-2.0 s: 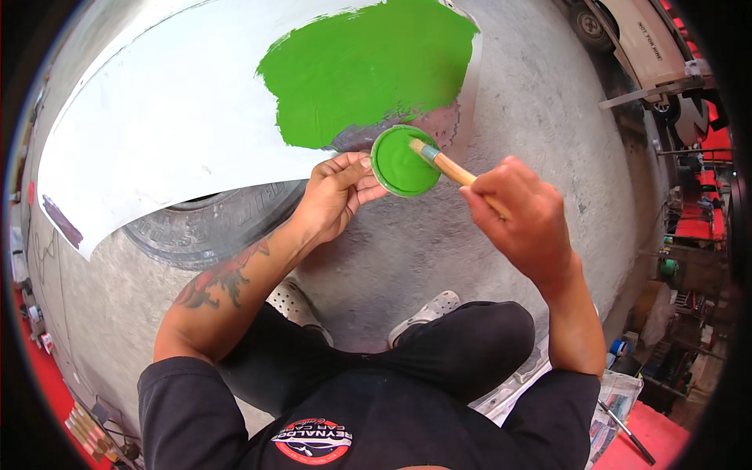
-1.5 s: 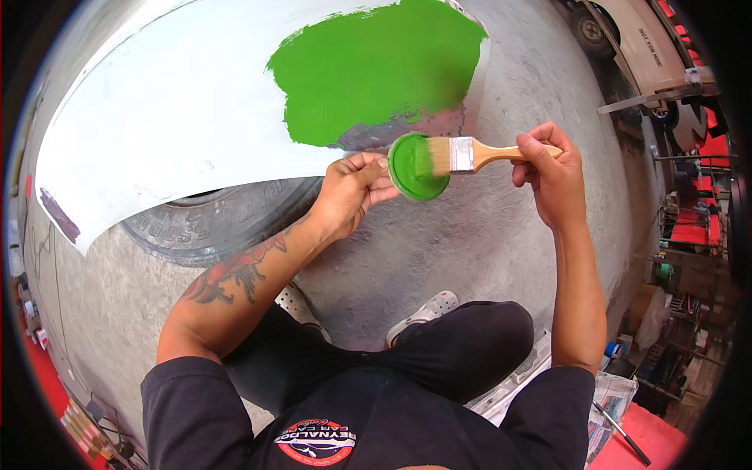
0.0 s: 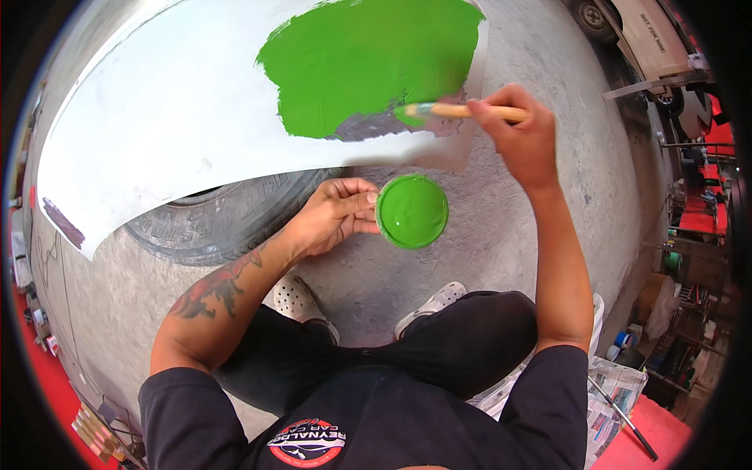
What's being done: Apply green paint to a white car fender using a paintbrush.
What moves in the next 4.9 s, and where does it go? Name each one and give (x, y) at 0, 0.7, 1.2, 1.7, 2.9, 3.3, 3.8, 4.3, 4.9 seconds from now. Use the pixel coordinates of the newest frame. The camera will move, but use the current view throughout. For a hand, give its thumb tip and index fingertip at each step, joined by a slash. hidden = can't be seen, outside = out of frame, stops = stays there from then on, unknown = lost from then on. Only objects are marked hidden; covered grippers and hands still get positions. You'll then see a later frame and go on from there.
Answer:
round lid of green paint: (412, 211) (414, 217) (413, 221) (415, 217) (412, 217) (414, 219) (410, 205) (413, 168) (425, 140)
wooden-handled paintbrush: (461, 110) (442, 94) (383, 119) (371, 116) (384, 99) (397, 116) (459, 97) (456, 147) (501, 121)
left hand: (374, 194)/(381, 197) (380, 199)/(386, 200) (381, 201)/(387, 205) (382, 198)/(388, 202) (380, 200)/(386, 203) (381, 200)/(387, 204) (374, 191)/(381, 194) (373, 161)/(382, 164) (385, 137)/(396, 139)
right hand: (473, 103)/(485, 111) (451, 88)/(466, 99) (386, 109)/(409, 106) (375, 108)/(400, 104) (386, 79)/(408, 82) (397, 104)/(418, 104) (463, 82)/(478, 88) (475, 113)/(482, 129) (529, 109)/(537, 122)

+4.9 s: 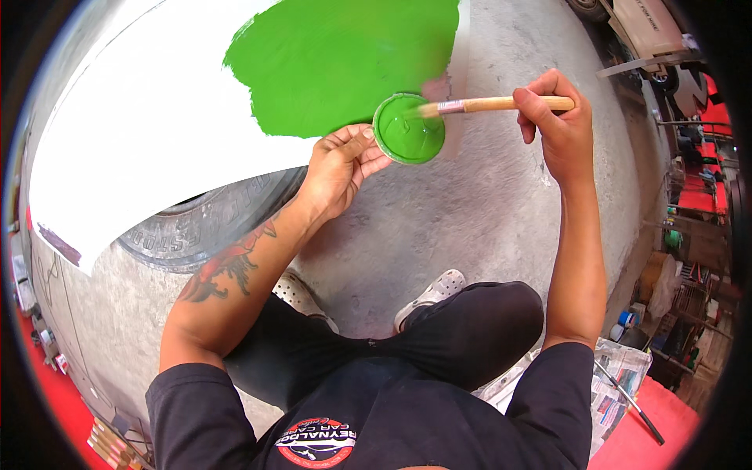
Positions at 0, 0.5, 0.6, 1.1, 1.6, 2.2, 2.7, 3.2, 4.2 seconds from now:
round lid of green paint: (409, 128) (394, 157) (390, 160) (390, 167) (393, 173) (396, 182) (401, 192) stops
wooden-handled paintbrush: (488, 105) (468, 91) (478, 74) (469, 76) (470, 60) (481, 90) (433, 99) (432, 100) (457, 100)
left hand: (367, 128)/(379, 130) (352, 154)/(362, 158) (348, 155)/(358, 159) (347, 161)/(357, 165) (349, 165)/(361, 167) (353, 173)/(364, 173) (361, 180)/(372, 182) stops
right hand: (518, 90)/(527, 103) (480, 77)/(491, 86) (490, 66)/(500, 72) (472, 69)/(487, 74) (479, 50)/(494, 55) (492, 72)/(508, 79) (433, 89)/(455, 92) (435, 88)/(455, 89) (463, 92)/(479, 93)

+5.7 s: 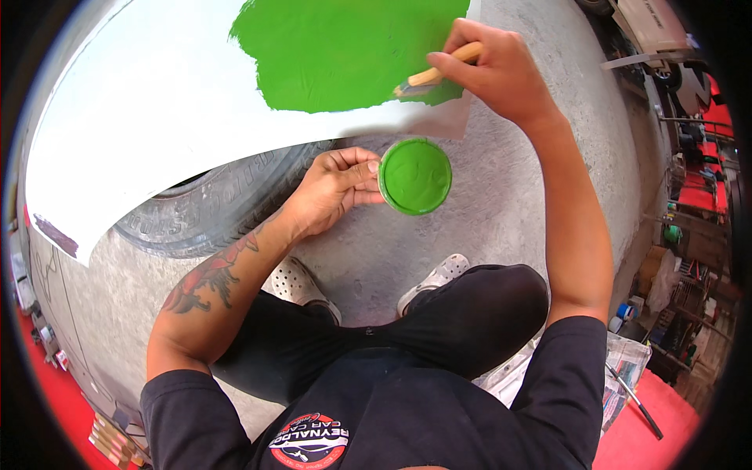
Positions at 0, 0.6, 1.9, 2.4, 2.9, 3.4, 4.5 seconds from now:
round lid of green paint: (415, 176) (415, 176) (394, 186) (394, 186) (401, 185) (396, 186) (403, 188)
wooden-handled paintbrush: (434, 73) hidden (434, 126) (523, 107) (497, 21) (475, 102) (522, 110)
left hand: (375, 163)/(384, 164) (375, 161)/(384, 162) (354, 170)/(364, 173) (354, 171)/(364, 173) (361, 169)/(371, 171) (355, 170)/(364, 173) (364, 171)/(372, 175)
right hand: (438, 56)/(454, 59) outside (460, 168)/(449, 143) (539, 152)/(540, 128) (509, 55)/(511, 33) (494, 135)/(495, 114) (536, 146)/(538, 131)

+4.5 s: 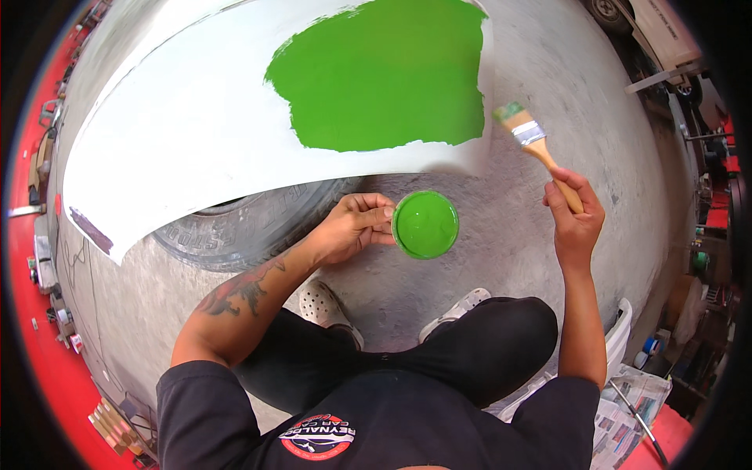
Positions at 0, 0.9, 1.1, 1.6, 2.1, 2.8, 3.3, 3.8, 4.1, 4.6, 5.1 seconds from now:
round lid of green paint: (425, 224) (412, 177) (408, 171) (412, 181) (419, 190) (418, 193) (414, 195) (422, 208) (424, 213) (430, 220) (437, 225)
wooden-handled paintbrush: (537, 148) (467, 173) (470, 159) (406, 79) (412, 89) (412, 68) (578, 68) (582, 91) (574, 88) (505, 113) (424, 97)
left hand: (390, 207)/(397, 210) (374, 176)/(385, 175) (370, 174)/(381, 170) (373, 177)/(386, 178) (379, 182)/(390, 184) (379, 184)/(390, 187) (375, 186)/(386, 188) (384, 194)/(393, 197) (388, 199)/(396, 201) (395, 204)/(403, 208) (403, 208)/(410, 213)
right hand: (551, 184)/(554, 169) (503, 163)/(495, 166) (503, 152)/(498, 153) (445, 84)/(439, 77) (439, 97)/(434, 88) (438, 72)/(434, 66) (613, 90)/(602, 79) (615, 107)/(601, 98) (618, 110)/(599, 97) (528, 115)/(520, 106) (437, 95)/(434, 86)

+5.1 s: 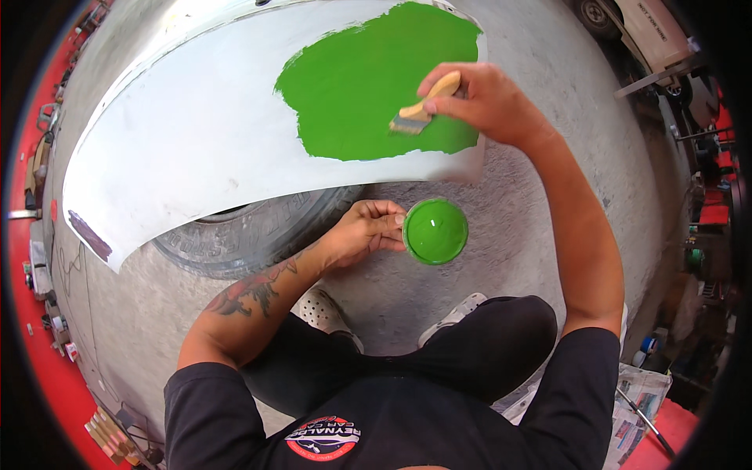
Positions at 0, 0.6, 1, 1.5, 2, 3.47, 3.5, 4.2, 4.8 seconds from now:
round lid of green paint: (435, 230) (427, 228) (427, 232) (408, 258) (416, 257) (413, 219) (413, 219) outside hidden
wooden-handled paintbrush: (423, 108) outside (430, 49) (426, 182) (499, 175) (544, 168) (545, 168) hidden hidden
left hand: (402, 215)/(409, 220) (393, 214)/(402, 217) (392, 216)/(400, 221) (377, 241)/(380, 246) (386, 238)/(389, 244) (378, 208)/(386, 210) (379, 209)/(386, 211) outside unknown
right hand: (435, 106)/(431, 98) outside (451, 99)/(436, 76) (452, 217)/(439, 206) (511, 214)/(508, 196) (576, 188)/(565, 179) (576, 188)/(566, 178) unknown

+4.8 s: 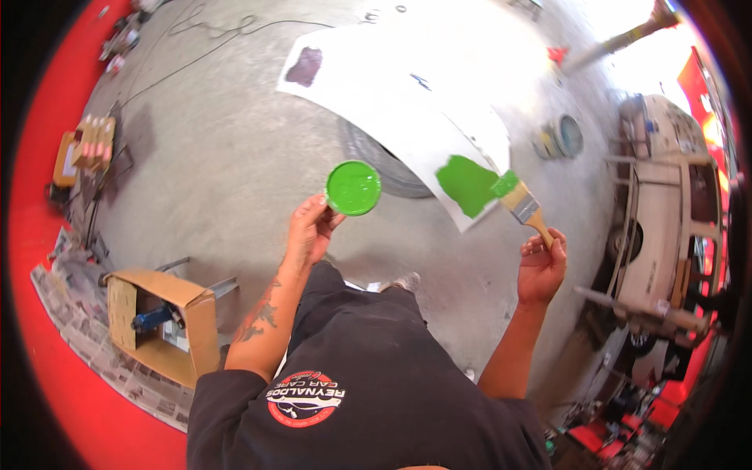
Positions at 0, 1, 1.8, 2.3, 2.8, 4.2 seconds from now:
round lid of green paint: (353, 188) (278, 62) (299, 77) (288, 78) (292, 76) (301, 74)
wooden-handled paintbrush: (529, 213) (279, 47) (305, 68) (320, 65) (324, 66) (311, 63)
left hand: (322, 197)/(330, 195) (260, 72)/(265, 72) (287, 79)/(291, 80) (276, 77)/(280, 79) (280, 75)/(284, 77) (290, 76)/(293, 77)
right hand: (559, 240)/(550, 228) (285, 47)/(289, 45) (309, 69)/(311, 71) (320, 70)/(323, 68) (326, 69)/(330, 68) (314, 63)/(316, 65)

